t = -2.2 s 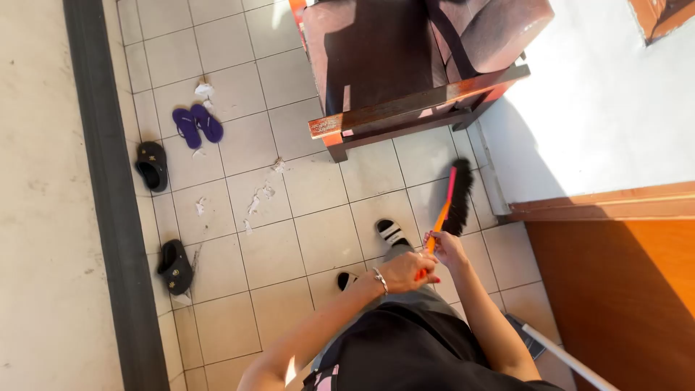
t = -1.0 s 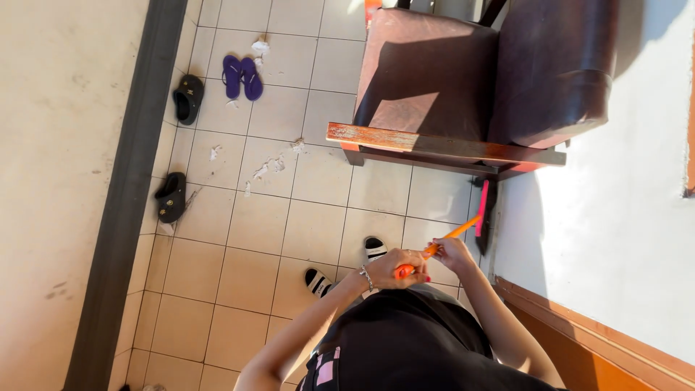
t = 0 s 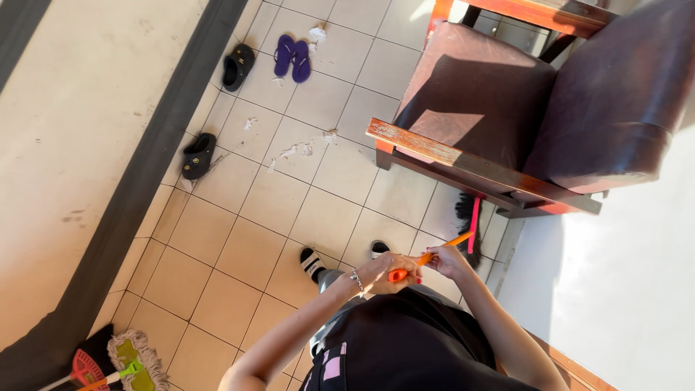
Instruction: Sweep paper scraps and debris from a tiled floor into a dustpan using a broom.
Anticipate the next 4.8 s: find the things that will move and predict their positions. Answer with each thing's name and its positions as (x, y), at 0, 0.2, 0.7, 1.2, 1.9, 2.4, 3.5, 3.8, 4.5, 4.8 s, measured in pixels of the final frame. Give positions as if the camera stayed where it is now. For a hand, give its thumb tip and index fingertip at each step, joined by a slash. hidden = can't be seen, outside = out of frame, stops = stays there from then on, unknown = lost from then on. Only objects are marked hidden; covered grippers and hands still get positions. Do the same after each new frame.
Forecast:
orange-handled broom with black bristles: (468, 234) (449, 218) (382, 195) (392, 188) (333, 145) (300, 111) (259, 86) (252, 189) (273, 169) (239, 189)
white paper scraps: (300, 150) (300, 150) (300, 150) (300, 150) (300, 150) (277, 123) (243, 137) (259, 132) (260, 155) (240, 163)
left hand: (416, 280)/(417, 280) (399, 268)/(399, 268) (412, 290)/(390, 287) (361, 240)/(356, 236) (320, 189)/(315, 185) (330, 182)/(333, 176) (392, 100)/(394, 76) (391, 76)/(380, 67) (335, 125)/(330, 115) (323, 133)/(319, 112)
right hand: (429, 246)/(427, 247) (411, 238)/(408, 239) (397, 236)/(391, 239) (379, 220)/(375, 223) (338, 175)/(335, 181) (334, 150)/(328, 156) (326, 100)/(329, 106) (315, 150)/(318, 158) (324, 147)/(328, 150) (307, 159)/(306, 159)

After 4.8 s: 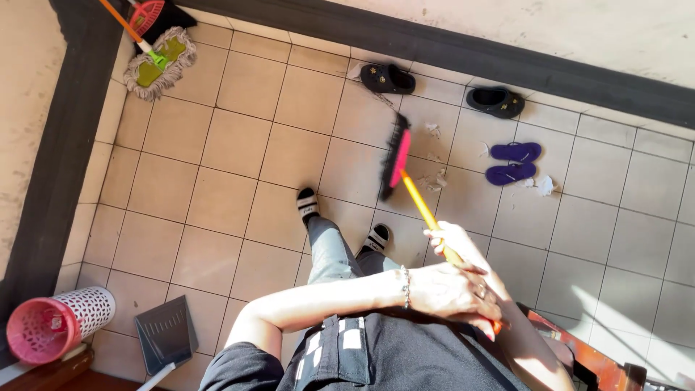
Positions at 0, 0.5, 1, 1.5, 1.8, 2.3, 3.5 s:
orange-handled broom with black bristles: (403, 173) (323, 139) (414, 118) (340, 72) (389, 109) (398, 55) (384, 9)
white paper scraps: (434, 179) (463, 191) stops
left hand: (482, 340)/(503, 327) (447, 246)/(449, 239) (446, 208)/(452, 203) (445, 179)/(452, 167) (460, 176)/(454, 167) (533, 149)/(510, 148) (440, 70)/(425, 63)
right hand: (432, 233)/(432, 229) (408, 197)/(404, 205) (442, 164)/(434, 165) (438, 152)/(434, 155) (441, 145)/(439, 149) (432, 124)/(432, 127) (410, 58)/(408, 59)

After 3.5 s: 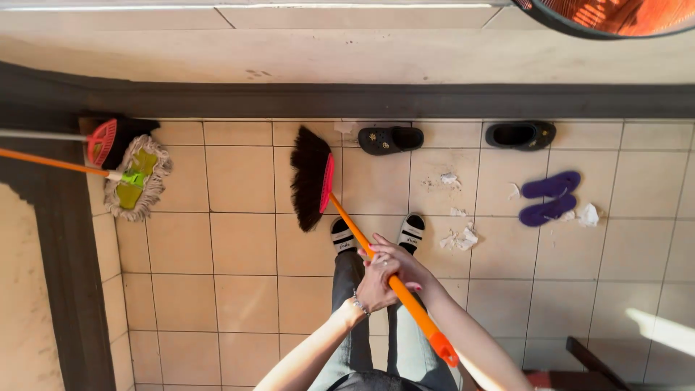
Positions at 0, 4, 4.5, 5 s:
orange-handled broom with black bristles: (331, 198) (278, 219) stops
black clog with charms: (520, 135) (520, 135) (470, 117) (362, 102)
right hand: (377, 248)/(375, 237) (493, 118)/(502, 103) (474, 127)/(476, 125) (372, 120)/(381, 106)

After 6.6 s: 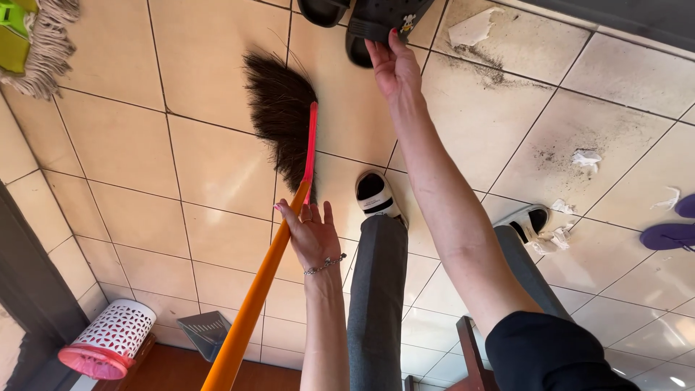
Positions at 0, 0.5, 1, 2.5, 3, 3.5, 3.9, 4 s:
orange-handled broom with black bristles: (306, 180) (284, 175) (296, 146) (282, 177) stops
black clog with charms: (382, 24) (337, 127) stops
purple flip-flop: (686, 205) (686, 205) (686, 205) (686, 205) (686, 205) (686, 205) outside outside
purple flip-flop: (668, 236) (668, 236) (668, 236) (668, 236) (668, 236) (663, 278) outside outside
left hand: (279, 207)/(284, 197) (281, 192)/(276, 185) (289, 142)/(289, 147) (633, 364)/(626, 355) (651, 313)/(646, 307) (661, 288)/(652, 271) outside outside
right hand: (393, 31)/(390, 29) (394, 58)/(391, 61) (521, 239)/(518, 233) (624, 389)/(620, 380) (684, 356)/(672, 348) outside outside outside

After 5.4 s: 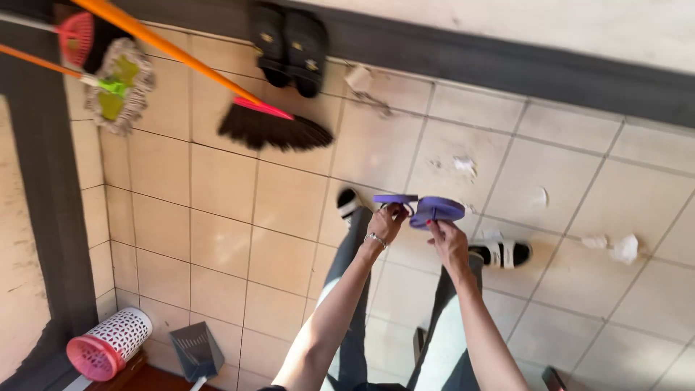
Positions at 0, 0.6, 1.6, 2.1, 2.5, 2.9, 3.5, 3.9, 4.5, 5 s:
orange-handled broom with black bristles: (255, 102) (255, 102) (255, 102) (255, 102) (255, 102) (255, 102) (235, 72) (234, 179) (266, 198) (349, 238)
purple flip-flop: (438, 211) (381, 165) (316, 82) (313, 48) (307, 46) (296, 33) (281, 100) stops
purple flip-flop: (394, 200) (338, 171) (266, 65) (279, 33) (278, 33) (276, 18) (255, 92) stops
left hand: (407, 213)/(403, 211) (338, 182)/(334, 176) (240, 58)/(243, 59) (251, 23)/(255, 25) (253, 30)/(259, 24) (255, 32)/(254, 13) (201, 38)/outside (252, 185)/(256, 149) outside (300, 379)/(321, 349)
right hand: (431, 223)/(429, 225) (354, 180)/(355, 175) (285, 71)/(287, 74) (277, 39)/(281, 41) (279, 37)/(283, 39) (275, 25)/(285, 23) (263, 92)/(286, 78) (272, 144)/(283, 127) (306, 265)/(304, 271) (385, 330)/(385, 334)

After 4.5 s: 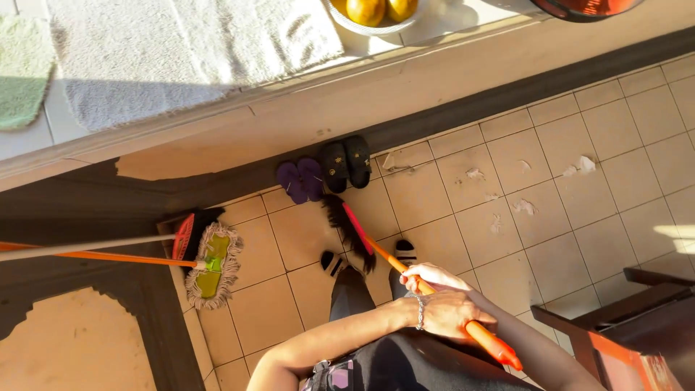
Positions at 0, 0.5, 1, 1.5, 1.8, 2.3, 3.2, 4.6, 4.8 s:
orange-handled broom with black bristles: (364, 236) (409, 248) (449, 233) (448, 211) (422, 205) (431, 200) (419, 194) (466, 184) (502, 182)
left hand: (471, 341)/(484, 334) (465, 326)/(460, 303) (413, 294)/(404, 279) (530, 319)/(550, 292) (550, 357)/(561, 339) (558, 267)/(537, 256) (589, 238)/(573, 230) (607, 250)/(571, 244) (605, 246)/(573, 241)
right hand: (404, 274)/(405, 280) (476, 292)/(478, 295) (515, 314)/(516, 313) (466, 269)/(466, 272) (461, 274)/(459, 274) (461, 222)/(456, 230) (445, 211)/(438, 219) (484, 210)/(474, 214) (489, 212)/(483, 214)

